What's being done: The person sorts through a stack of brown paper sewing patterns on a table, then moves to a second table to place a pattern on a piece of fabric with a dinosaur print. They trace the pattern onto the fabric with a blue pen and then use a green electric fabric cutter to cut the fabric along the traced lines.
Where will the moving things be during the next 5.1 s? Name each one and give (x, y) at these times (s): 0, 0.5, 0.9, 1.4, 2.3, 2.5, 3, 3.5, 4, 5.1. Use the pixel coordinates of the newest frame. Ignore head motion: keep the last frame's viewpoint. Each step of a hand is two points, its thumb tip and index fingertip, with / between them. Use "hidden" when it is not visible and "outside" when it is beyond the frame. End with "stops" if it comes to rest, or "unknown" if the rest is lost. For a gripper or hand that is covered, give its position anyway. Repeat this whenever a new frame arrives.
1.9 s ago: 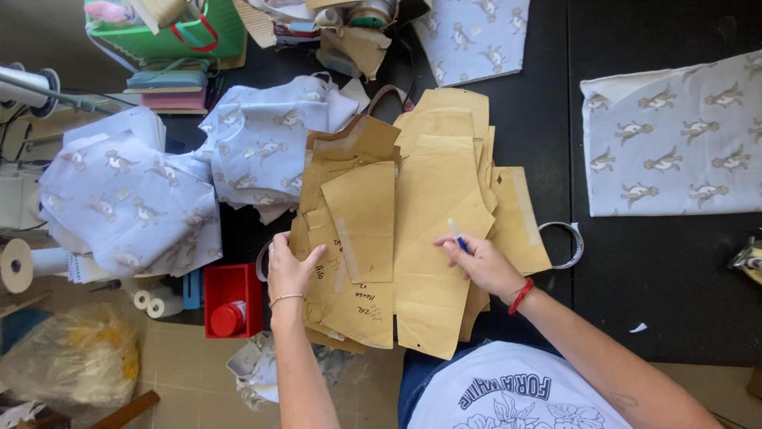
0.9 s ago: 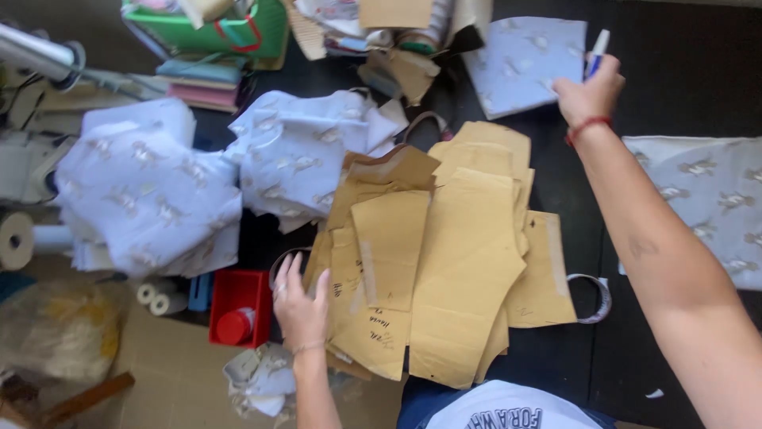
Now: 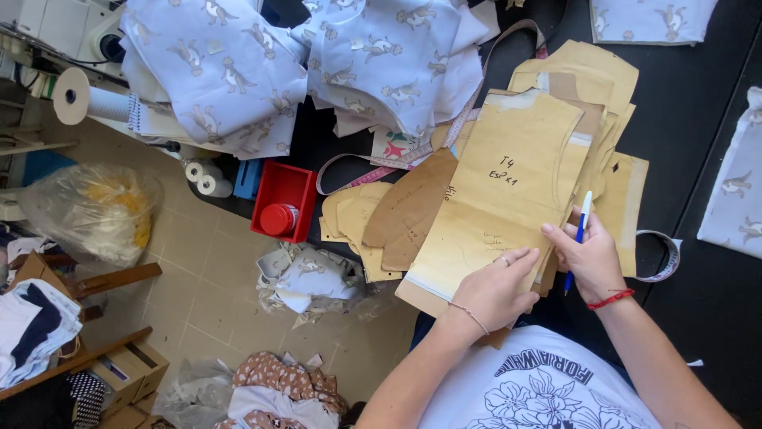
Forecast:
blue and white pen: (577, 241) (584, 233) (598, 229) (593, 237) (569, 230) (566, 229) (545, 227) (583, 229) (580, 232) (562, 213)
stack of brown paper patterns: (506, 203) (507, 202) (530, 207) (533, 198) (529, 198) (536, 204) (568, 195) stops
brown paper bodice pattern marked T4: (500, 191) (504, 193) (493, 171) (534, 174) (419, 149) (419, 149) hidden hidden hidden hidden
left hand: (533, 299)/(538, 251) (528, 307)/(498, 232) (434, 270)/(454, 224) (514, 278)/(543, 252) (509, 279)/(492, 215) (443, 246)/(452, 210) (432, 238)/(436, 197) (394, 222)/(409, 189) (505, 311)/(512, 249) (369, 241)/(353, 242)
right hand: (542, 226)/(567, 208) (555, 221)/(567, 207) (572, 218)/(577, 201) (556, 224)/(571, 206) (550, 224)/(548, 218) (538, 229)/(541, 214) (523, 233)/(520, 215) (559, 231)/(565, 208) (562, 230)/(565, 207) (541, 217)/(549, 216)

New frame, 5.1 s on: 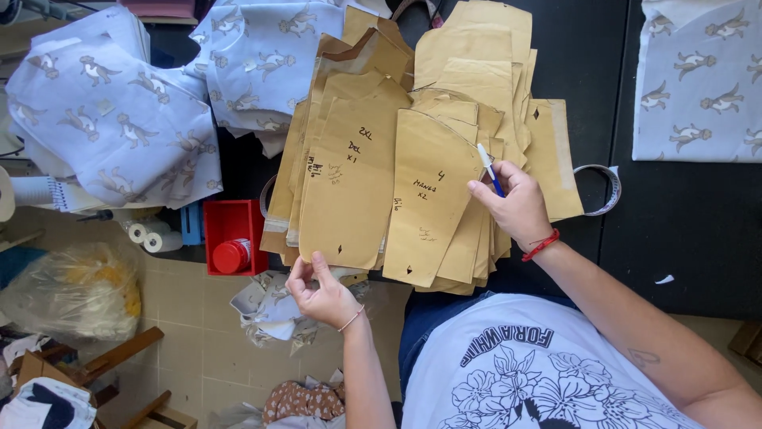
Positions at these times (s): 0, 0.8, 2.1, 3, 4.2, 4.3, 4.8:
blue and white pen: (492, 174) (487, 174) (501, 165) (581, 139) (586, 166) stops
brown paper sleeve pattern marked 4 Manga: (431, 197) (425, 198) (361, 191) (361, 191) hidden hidden hidden
brown paper bodice pattern marked L Esp: hidden hidden (443, 197) (441, 195) (361, 177) (361, 175) (361, 170)
brown paper bodice pattern marked L Del: hidden hidden hidden hidden (451, 185) (450, 185) (425, 191)
left hand: (315, 254)/(301, 260) (330, 259)/(315, 257) (423, 267)/(420, 260) (414, 263)/(425, 241) (363, 239)/(348, 239) (360, 232)/(344, 237) (414, 248)/(383, 230)
right hand: (473, 183)/(481, 179) (472, 182)/(477, 180) (488, 177)/(476, 174) (596, 174)/(585, 142) (481, 199)/(487, 172) (480, 199)/(492, 167) (459, 203)/(441, 187)

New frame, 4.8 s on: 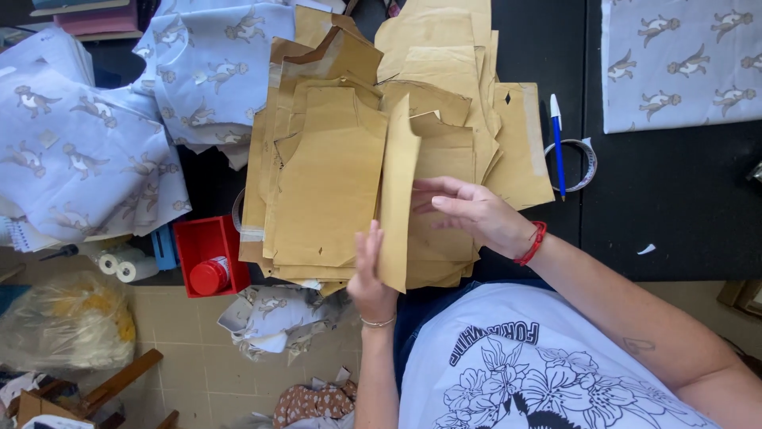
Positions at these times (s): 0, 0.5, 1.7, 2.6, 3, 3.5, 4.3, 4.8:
brown paper bodice pattern marked L Del: (398, 191) (322, 198) hidden hidden hidden hidden hidden hidden
brown paper sleeve pattern marked 2XL Manga: hidden hidden (423, 215) (403, 216) (326, 200) (326, 200) (326, 200) hidden
left hand: (394, 250)/(359, 235) (376, 241)/(388, 212) (303, 233)/(272, 229) (422, 270)/(407, 247) (419, 241)/(414, 203) (447, 228)/(397, 168) (449, 222)/(411, 169) (322, 215)/(298, 180)
right hand: (432, 201)/(413, 185) (457, 181)/(470, 145) (449, 216)/(450, 183) (418, 198)/(422, 161) (452, 165)/(454, 139) (446, 180)/(446, 144) (473, 175)/(483, 130) (471, 179)/(475, 144)

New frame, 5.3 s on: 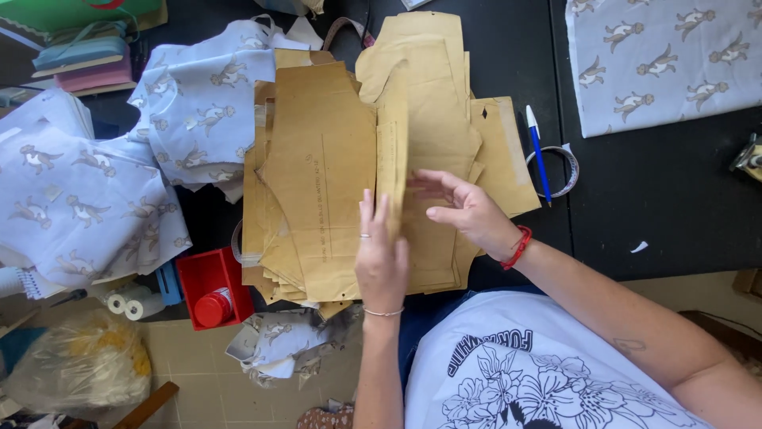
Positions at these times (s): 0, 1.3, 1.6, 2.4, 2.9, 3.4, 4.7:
stack of brown paper patterns: (369, 173) (364, 164) (370, 163) (359, 164) (355, 160) (346, 154) (343, 163)
left hand: (394, 240)/(388, 198) (390, 230)/(394, 209) (425, 231)/(399, 196) (414, 221)/(386, 201) (370, 220)/(376, 204) (362, 229)/(377, 227) (376, 228)/(345, 187)
right hand: (422, 214)/(413, 168) (453, 195)/(470, 160) (443, 202)/(447, 162) (411, 214)/(413, 163) (430, 194)/(448, 156) (457, 196)/(470, 152) (408, 230)/(398, 177)

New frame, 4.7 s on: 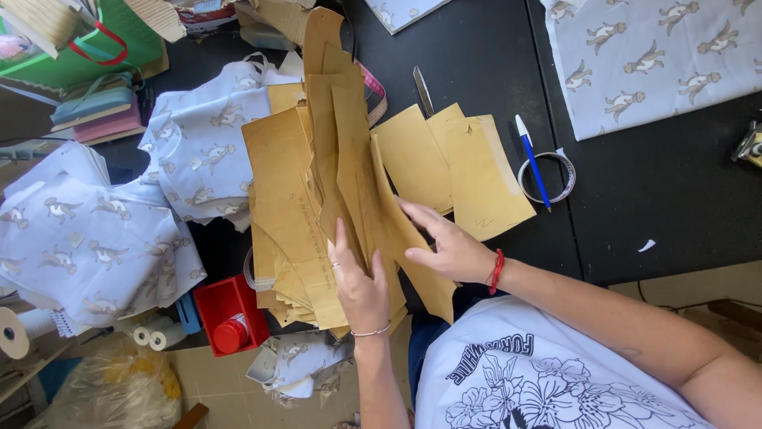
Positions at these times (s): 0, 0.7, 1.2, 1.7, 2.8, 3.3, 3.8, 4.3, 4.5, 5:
stack of brown paper patterns: (339, 191) (329, 199) (328, 198) (331, 198) (329, 200) (331, 199) (329, 200) (329, 197) stops
left hand: (375, 251)/(341, 217) (404, 261)/(363, 225) (390, 255)/(363, 233) (369, 252)/(362, 244) (408, 256)/(369, 235) (372, 261)/(366, 236) (392, 253)/(376, 239) (392, 256)/(384, 246) (401, 256)/(381, 247) (390, 260)/(383, 248)
right hand: (406, 251)/(392, 200) (399, 302)/(379, 222) (416, 253)/(384, 234) (423, 247)/(413, 190) (401, 269)/(402, 196) (418, 264)/(419, 195) (408, 259)/(407, 205) (413, 243)/(398, 223) (415, 253)/(399, 237) (480, 196)/(490, 150)

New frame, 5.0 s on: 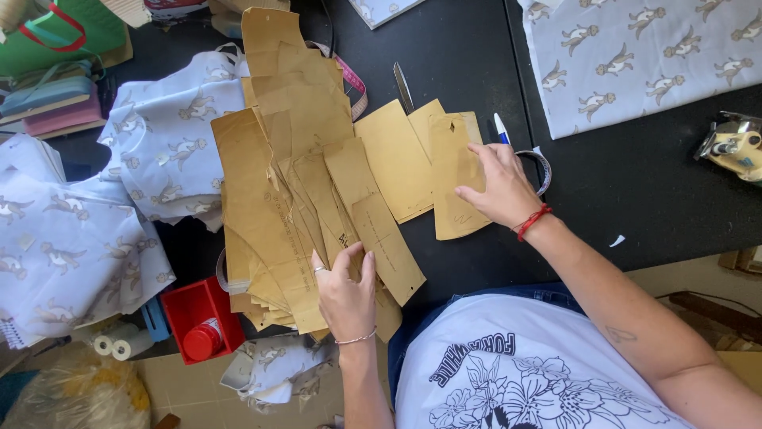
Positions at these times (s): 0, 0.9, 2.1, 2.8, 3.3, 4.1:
stack of brown paper patterns: (304, 191) (310, 184) (396, 135) (417, 175) hidden hidden
brown paper sleeve pattern marked L Manga: (460, 176) (481, 155) (499, 154) (499, 154) (499, 154) hidden
left hand: (370, 258)/(363, 246) (370, 259)/(361, 243) (443, 268)/(415, 213) (265, 223)/(251, 211) unknown
right hand: (460, 193)/(469, 147) (511, 157)/(512, 169) (433, 189)/(418, 173) (471, 216)/(473, 180) outside outside

